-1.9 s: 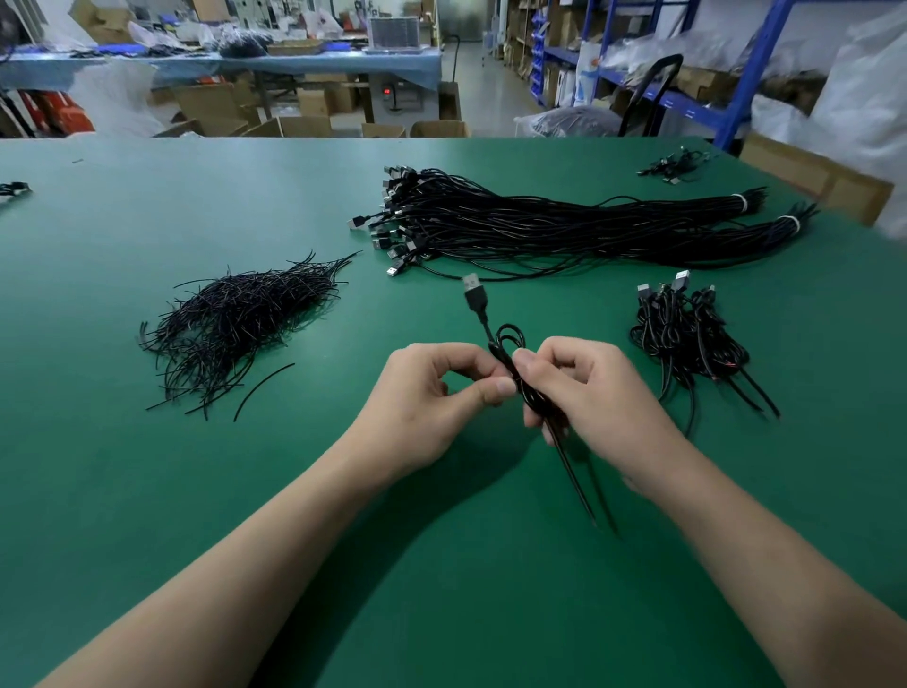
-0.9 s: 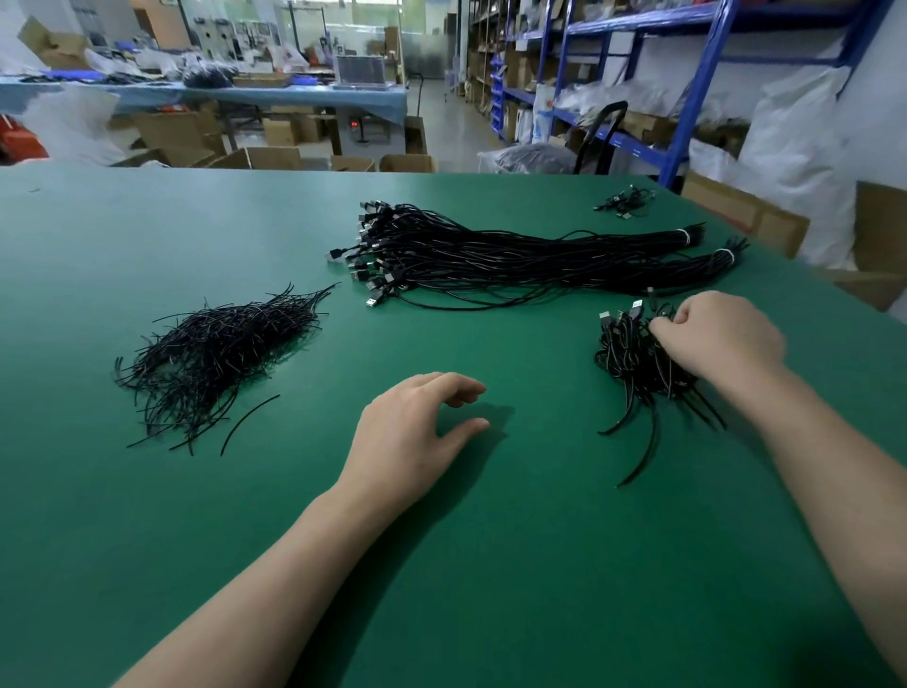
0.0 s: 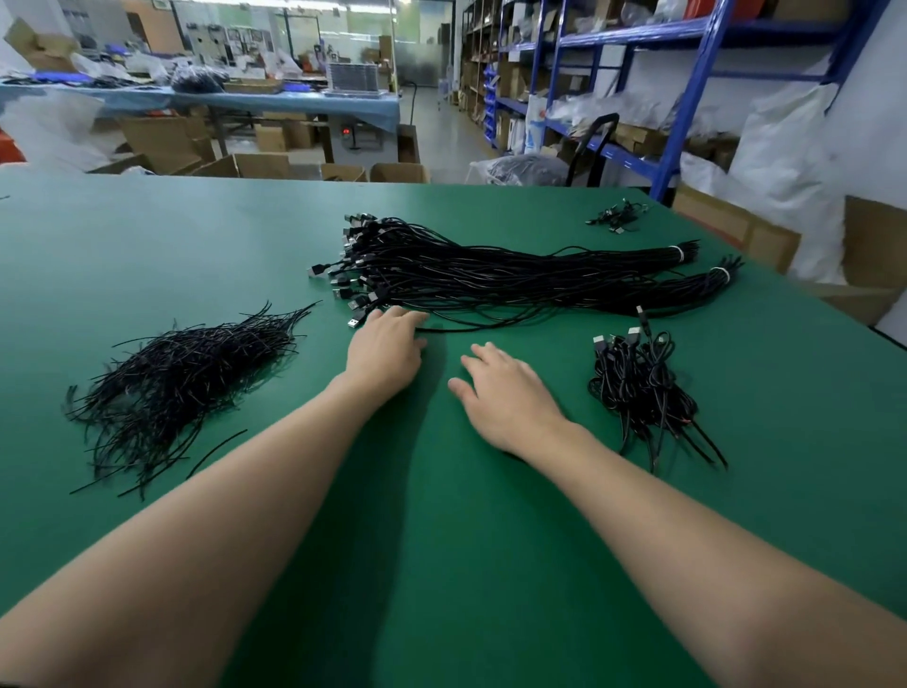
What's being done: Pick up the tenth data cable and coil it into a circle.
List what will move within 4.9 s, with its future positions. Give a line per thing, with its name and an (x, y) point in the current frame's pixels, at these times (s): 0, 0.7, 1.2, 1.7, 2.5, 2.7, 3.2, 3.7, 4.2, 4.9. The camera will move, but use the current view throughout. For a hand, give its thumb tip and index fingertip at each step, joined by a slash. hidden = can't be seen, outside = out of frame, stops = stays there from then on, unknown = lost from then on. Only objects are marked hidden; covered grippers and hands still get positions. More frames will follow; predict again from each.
black USB data cable: hidden (447, 323) (419, 308) (444, 216) (456, 344) (444, 344) (457, 313) (476, 366) (502, 401) (452, 427)
left hand: (418, 336)/(422, 315) (417, 325)/(416, 334) (387, 296)/(404, 319) (390, 255)/(415, 255) (445, 433)/(441, 428) (436, 364)/(456, 368) (413, 304)/(442, 305) (459, 377)/(480, 362) (482, 428)/(492, 427) (462, 433)/(430, 434)
right hand: (453, 375)/(465, 350) (460, 337)/(479, 294) (460, 313)/(485, 286) (477, 326)/(475, 267) (416, 344)/(387, 422) (415, 350)/(396, 441) (466, 363)/(457, 434) (507, 320)/(480, 345) (510, 316)/(469, 328) (446, 390)/(457, 449)

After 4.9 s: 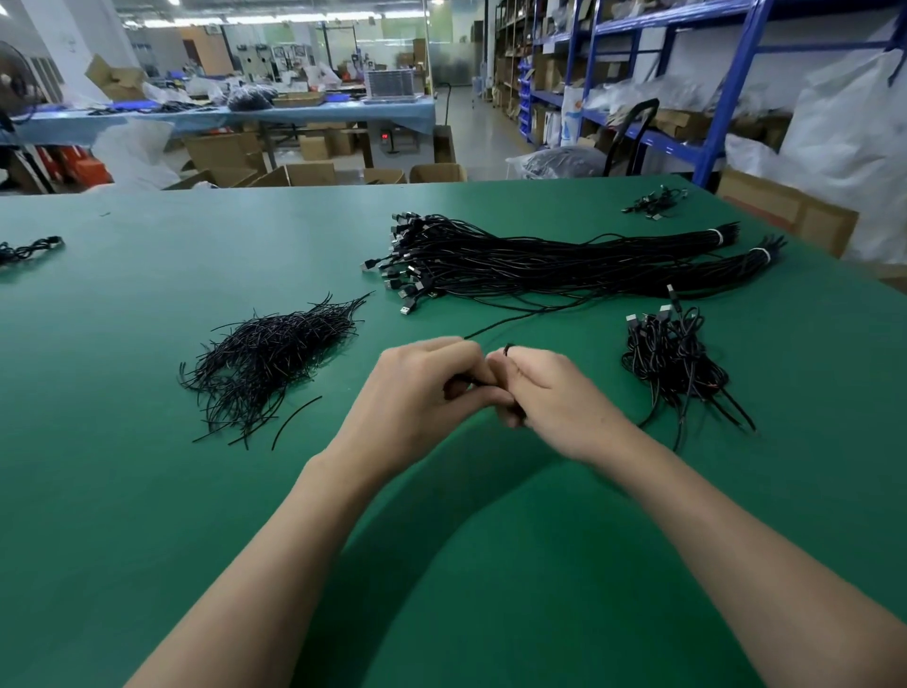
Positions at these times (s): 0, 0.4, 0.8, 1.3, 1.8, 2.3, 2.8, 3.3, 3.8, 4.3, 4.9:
black USB data cable: (496, 383) (519, 374) (535, 362) (527, 395) (542, 354) (500, 380) (526, 415) (521, 409) (528, 407) (524, 411) (518, 392)
left hand: (505, 387)/(478, 388) (491, 348)/(497, 354) (511, 375)/(520, 373) (513, 381)/(504, 380) (508, 373)/(525, 399) (508, 390)/(496, 397) (507, 397)/(507, 395) (495, 381)/(484, 387) (496, 360)/(487, 370) (494, 363)/(482, 371) (495, 418)/(514, 351)
right hand: (491, 353)/(501, 403) (511, 354)/(511, 398) (516, 277)/(490, 308) (497, 339)/(503, 427) (544, 280)/(525, 304) (491, 355)/(513, 399) (492, 384)/(520, 445) (508, 389)/(512, 405) (529, 382)/(506, 443) (518, 384)/(512, 447) (512, 381)/(534, 421)

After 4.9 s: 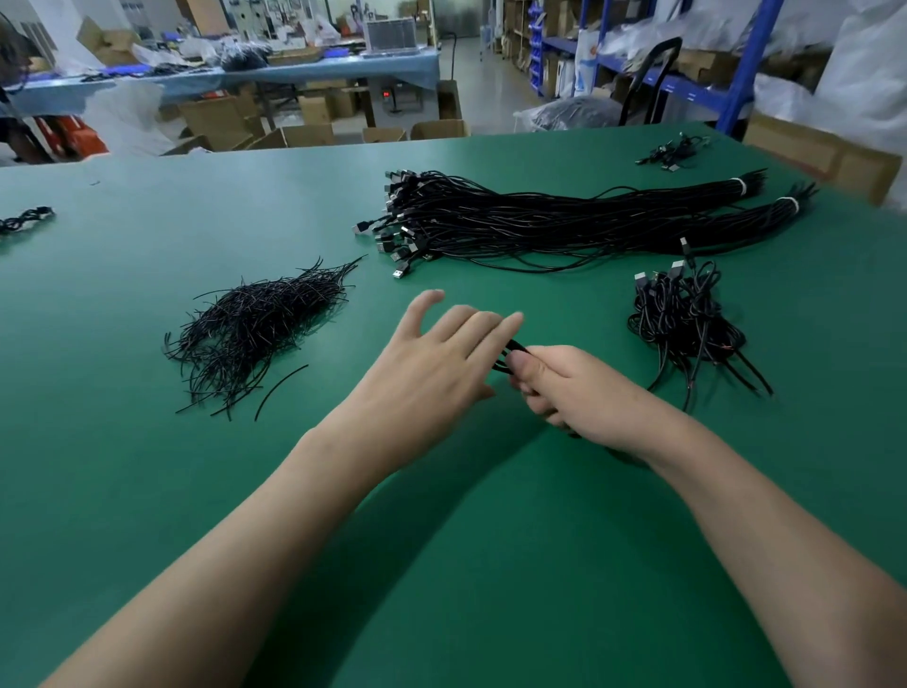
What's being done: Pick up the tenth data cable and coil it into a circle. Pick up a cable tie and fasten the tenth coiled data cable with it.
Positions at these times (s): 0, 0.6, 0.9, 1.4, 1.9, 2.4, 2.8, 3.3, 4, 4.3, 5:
black USB data cable: (512, 357) (493, 387) (489, 381) (491, 375) (483, 319) (501, 344) (503, 348) (508, 354) (496, 363) (492, 365) (500, 356)
black twist tie: (276, 386) (276, 386) (276, 386) (276, 386) (276, 386) (276, 386) (276, 386) (338, 369) (455, 336) (479, 353) (490, 354)
left hand: (488, 386)/(508, 314) (500, 384)/(477, 387) (483, 381)/(469, 398) (488, 369)/(473, 376) (466, 329)/(475, 364) (483, 351)/(483, 391) (484, 358)/(485, 396) (296, 364)/(297, 361) (454, 335)/(452, 318) (468, 351)/(474, 347) (482, 354)/(482, 350)
right hand: (505, 346)/(528, 388) (492, 378)/(517, 418) (488, 386)/(511, 409) (495, 375)/(500, 407) (490, 341)/(468, 330) (498, 334)/(479, 333) (500, 328)/(485, 353) (504, 335)/(493, 358) (492, 347)/(479, 368) (488, 346)/(496, 376) (503, 337)/(491, 361)

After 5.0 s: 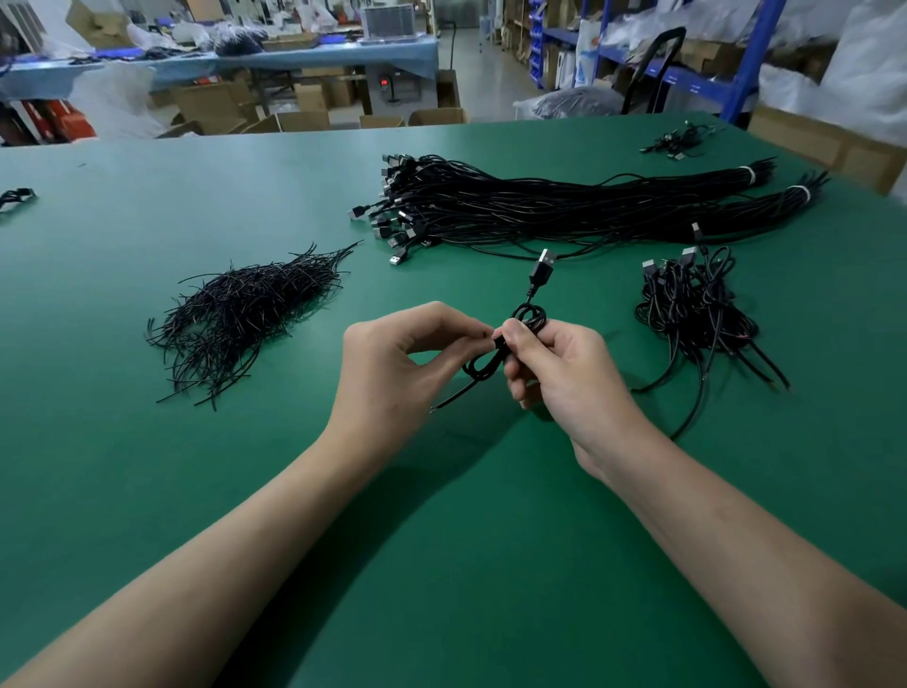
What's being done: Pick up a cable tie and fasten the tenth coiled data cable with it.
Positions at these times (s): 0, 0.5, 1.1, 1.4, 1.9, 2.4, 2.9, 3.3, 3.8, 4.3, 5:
black USB data cable: (503, 343) (494, 351) (490, 353) (495, 351) (499, 339) (499, 347) (500, 344) (496, 350) (499, 355) (490, 361) (472, 333)
black twist tie: (496, 336) (491, 345) (483, 346) (487, 340) (498, 339) (502, 390) (494, 385) (491, 389) (488, 393) (486, 398) (477, 372)
left hand: (484, 340)/(485, 336) (483, 345)/(476, 326) (482, 349)/(473, 356) (484, 351)/(488, 333) (497, 366)/(501, 326) (488, 364)/(501, 338) (486, 357)/(485, 348) (491, 367)/(490, 373) (497, 375)/(483, 364) (490, 377)/(471, 366) (471, 347)/(460, 339)
right hand: (506, 323)/(494, 349) (495, 331)/(494, 363) (491, 335)/(489, 367) (501, 332)/(492, 361) (498, 328)/(492, 350) (501, 328)/(498, 343) (493, 333)/(488, 346) (492, 340)/(489, 354) (494, 333)/(498, 348) (487, 352)/(488, 361) (484, 353)/(486, 371)

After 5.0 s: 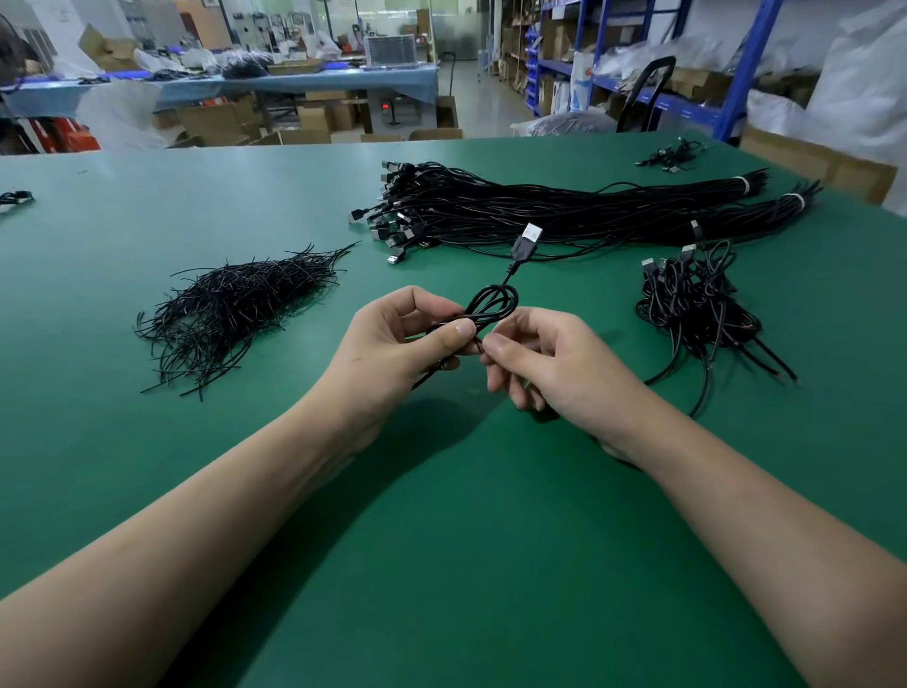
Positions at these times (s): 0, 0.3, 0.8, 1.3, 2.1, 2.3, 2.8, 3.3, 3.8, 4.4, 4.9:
black USB data cable: (472, 316) (472, 324) (477, 321) (475, 318) (467, 337) (462, 341) (495, 317) (484, 331) (484, 326) (467, 337) (481, 317)
black twist tie: (479, 343) (480, 343) (483, 338) (483, 333) (474, 336) (469, 341) (479, 331) (490, 320) (494, 329) (491, 326) (488, 324)
left hand: (471, 330)/(460, 324) (469, 338)/(458, 330) (469, 336)/(467, 329) (475, 320)/(470, 328) (475, 338)/(485, 334) (468, 332)/(488, 346) (486, 326)/(491, 314) (483, 322)/(472, 301) (485, 328)/(489, 309) (474, 305)/(467, 323) (485, 327)/(492, 314)
right hand: (484, 339)/(486, 358) (488, 341)/(471, 343) (492, 341)/(484, 348) (490, 338)/(493, 347) (478, 334)/(488, 339) (472, 345)/(482, 354) (493, 338)/(485, 345) (496, 312)/(495, 331) (492, 334)/(494, 343) (483, 325)/(490, 342) (495, 318)/(499, 345)

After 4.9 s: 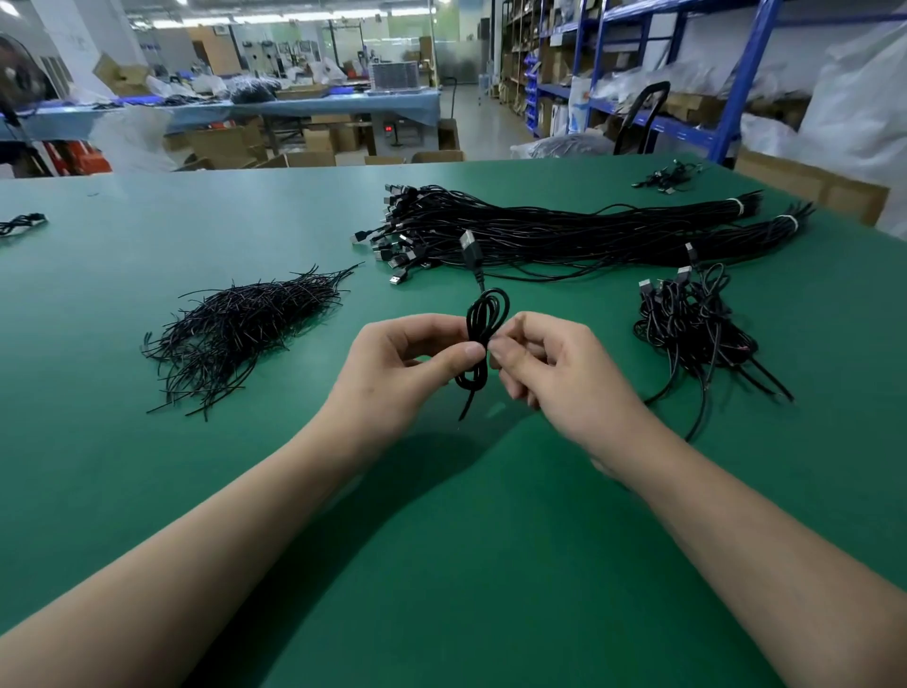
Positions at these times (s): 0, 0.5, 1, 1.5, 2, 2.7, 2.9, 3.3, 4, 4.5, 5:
black USB data cable: (480, 339) (480, 343) (480, 346) (470, 349) (497, 352) (477, 357) (480, 351) (482, 339) (497, 363) (461, 338) (473, 347)
left hand: (484, 349)/(491, 336) (459, 305)/(478, 333) (482, 344)/(483, 334) (469, 315)/(488, 372) (492, 351)/(488, 340) (480, 339)/(473, 364) (488, 349)/(476, 345) (442, 291)/(464, 366) (495, 359)/(483, 349) (468, 328)/(465, 358) (481, 348)/(471, 359)
right hand: (494, 340)/(498, 366) (498, 331)/(500, 356) (492, 347)/(493, 363) (489, 333)/(494, 356) (485, 362)/(486, 373) (492, 338)/(499, 367) (488, 353)/(494, 364) (499, 327)/(502, 357) (494, 373)/(501, 384) (481, 353)/(478, 345) (493, 345)/(493, 372)

